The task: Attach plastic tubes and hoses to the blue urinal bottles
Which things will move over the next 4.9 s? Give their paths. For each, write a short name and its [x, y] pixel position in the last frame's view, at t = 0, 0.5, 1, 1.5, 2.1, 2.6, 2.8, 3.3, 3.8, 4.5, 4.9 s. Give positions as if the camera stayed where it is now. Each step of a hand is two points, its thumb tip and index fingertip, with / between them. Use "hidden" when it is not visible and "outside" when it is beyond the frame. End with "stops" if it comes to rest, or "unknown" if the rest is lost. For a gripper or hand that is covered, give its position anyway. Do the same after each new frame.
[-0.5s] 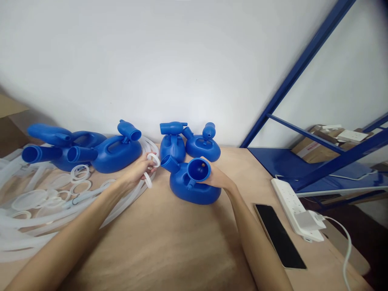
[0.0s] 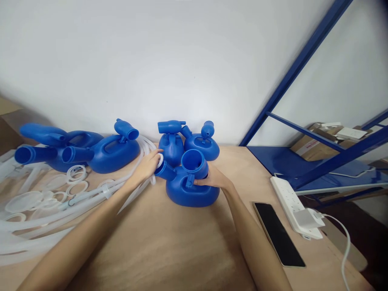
blue funnel attachment with handle: [195, 164] [192, 163] [192, 159] [191, 163] [193, 165] [193, 162] [195, 164] [204, 167] [218, 158] [222, 169] [215, 168]
small white plastic ring: [159, 161] [161, 165] [163, 170] [161, 173] [162, 175] hidden hidden hidden [161, 172] stops
large white plastic ring: [153, 179] hidden hidden hidden [172, 156] [172, 157] [175, 154] [186, 166] [205, 155] [210, 164] [206, 164]
white corrugated hose with cap: hidden hidden hidden hidden hidden hidden hidden hidden [74, 207] [44, 186] [46, 162]
right hand: [190, 183]/[187, 156] [189, 182]/[186, 154] [189, 179]/[187, 154] [191, 184]/[189, 158] [192, 181]/[212, 168] [193, 173]/[204, 171] [195, 176]/[203, 172] [210, 171]/[210, 171] [221, 166]/[221, 151] [223, 173]/[224, 172] [210, 184]/[204, 158]

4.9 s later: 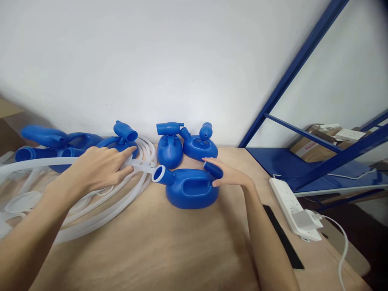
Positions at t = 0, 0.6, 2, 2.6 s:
blue urinal bottle: [192, 188] [188, 188] [189, 198] [189, 198]
white corrugated hose with cap: [45, 162] [81, 177] [74, 171] [72, 170]
left hand: [134, 163]/[135, 148] [171, 174]/[160, 149] [168, 169]/[168, 166] [172, 177]/[177, 173]
right hand: [208, 185]/[202, 160] [186, 187]/[184, 172] [191, 188]/[189, 183] [193, 187]/[189, 180]

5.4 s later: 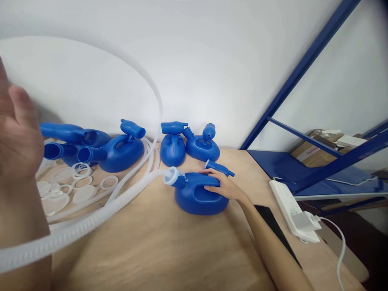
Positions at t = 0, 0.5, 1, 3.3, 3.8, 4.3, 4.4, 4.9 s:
blue funnel attachment with handle: [219, 169] [219, 169] [214, 168] [224, 149] [227, 157] [230, 159] [229, 153] [230, 151]
large white plastic ring: [207, 164] [207, 164] [206, 164] [253, 143] [265, 155] [269, 161] [267, 157] [269, 155]
white corrugated hose with cap: hidden hidden [62, 222] [124, 226] [125, 228] [109, 230] [112, 228] [115, 230]
right hand: [203, 186]/[200, 181] [205, 190]/[200, 175] [212, 171]/[215, 159] [247, 137]/[234, 143] [245, 155]/[225, 149] [242, 170]/[226, 143] [243, 161]/[231, 140] [248, 161]/[233, 136]

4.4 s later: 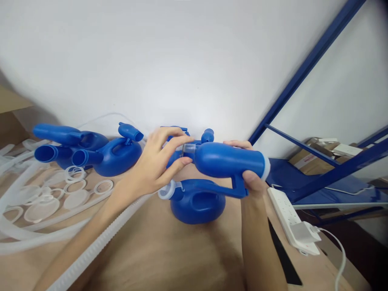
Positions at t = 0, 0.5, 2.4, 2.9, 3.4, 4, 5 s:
blue funnel attachment with handle: [227, 161] [228, 159] [216, 147] [209, 151] [198, 155] [177, 166] [179, 168]
large white plastic ring: [266, 167] [268, 165] [241, 145] [232, 148] [221, 151] hidden hidden
white corrugated hose with cap: [100, 242] [104, 242] [78, 237] [76, 236] [69, 240] [108, 247] [111, 251]
translucent lid with strap: [76, 200] [76, 200] hidden [82, 193] [97, 166] [192, 158] [210, 175]
left hand: [188, 155]/[191, 148] [185, 149]/[187, 161] [103, 188]/[110, 178] [82, 189]/[85, 187] [107, 165]/[101, 163] [197, 158]/[197, 140] [190, 178]/[195, 124]
right hand: [242, 171]/[229, 148] [246, 171]/[231, 144] [225, 152]/[250, 131] [217, 154]/[239, 129] [207, 158]/[224, 131] [192, 164]/[195, 143] [181, 172]/[186, 155]

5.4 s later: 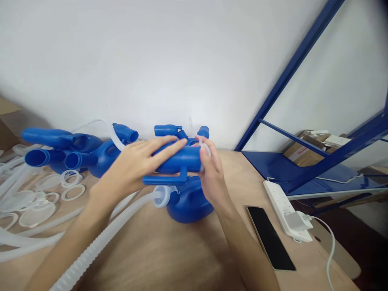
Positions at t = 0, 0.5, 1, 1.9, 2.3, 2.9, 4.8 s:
blue urinal bottle: [190, 203] [190, 203] [190, 203] [190, 203] [190, 203] [190, 203] [181, 193]
blue funnel attachment with handle: [177, 158] [172, 167] [173, 167] [176, 162] [177, 171] [177, 170] [196, 172]
white corrugated hose with cap: [103, 241] [101, 236] [96, 243] [99, 237] [97, 237] [94, 239] [81, 218]
translucent lid with strap: [203, 155] [201, 164] [195, 162] [198, 172] [200, 176] [203, 176] [213, 179]
left hand: [174, 171]/[181, 141] [176, 180]/[182, 155] [181, 180]/[179, 165] [184, 173]/[174, 142] [183, 181]/[178, 148] [187, 184]/[178, 139] [170, 155]/[174, 155]
right hand: [205, 143]/[198, 138] [187, 174]/[187, 145] [187, 168]/[184, 146] [194, 158]/[187, 152] [196, 166]/[193, 165] [197, 172]/[195, 165] [209, 201]/[189, 177]

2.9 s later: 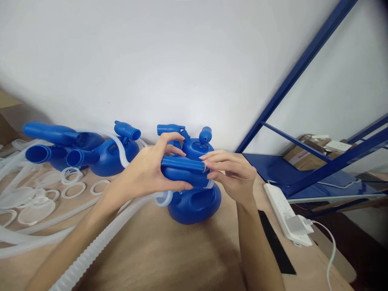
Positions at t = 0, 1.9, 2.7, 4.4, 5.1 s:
blue urinal bottle: [194, 205] [184, 194] [180, 200] [85, 152] [161, 151]
blue funnel attachment with handle: [184, 172] [199, 173] [193, 181] [135, 151] [198, 139]
white corrugated hose with cap: [100, 242] [83, 216] [83, 224] [8, 49] [63, 45]
translucent lid with strap: [210, 180] [217, 181] [206, 194] [130, 193] [198, 168]
left hand: [193, 187]/[185, 140] [173, 155]/[176, 155] [174, 161]/[174, 161] unknown
right hand: [204, 175]/[204, 168] [212, 204]/[191, 178] [204, 216]/[185, 160] [117, 196]/[159, 124] [176, 178]/[205, 126]

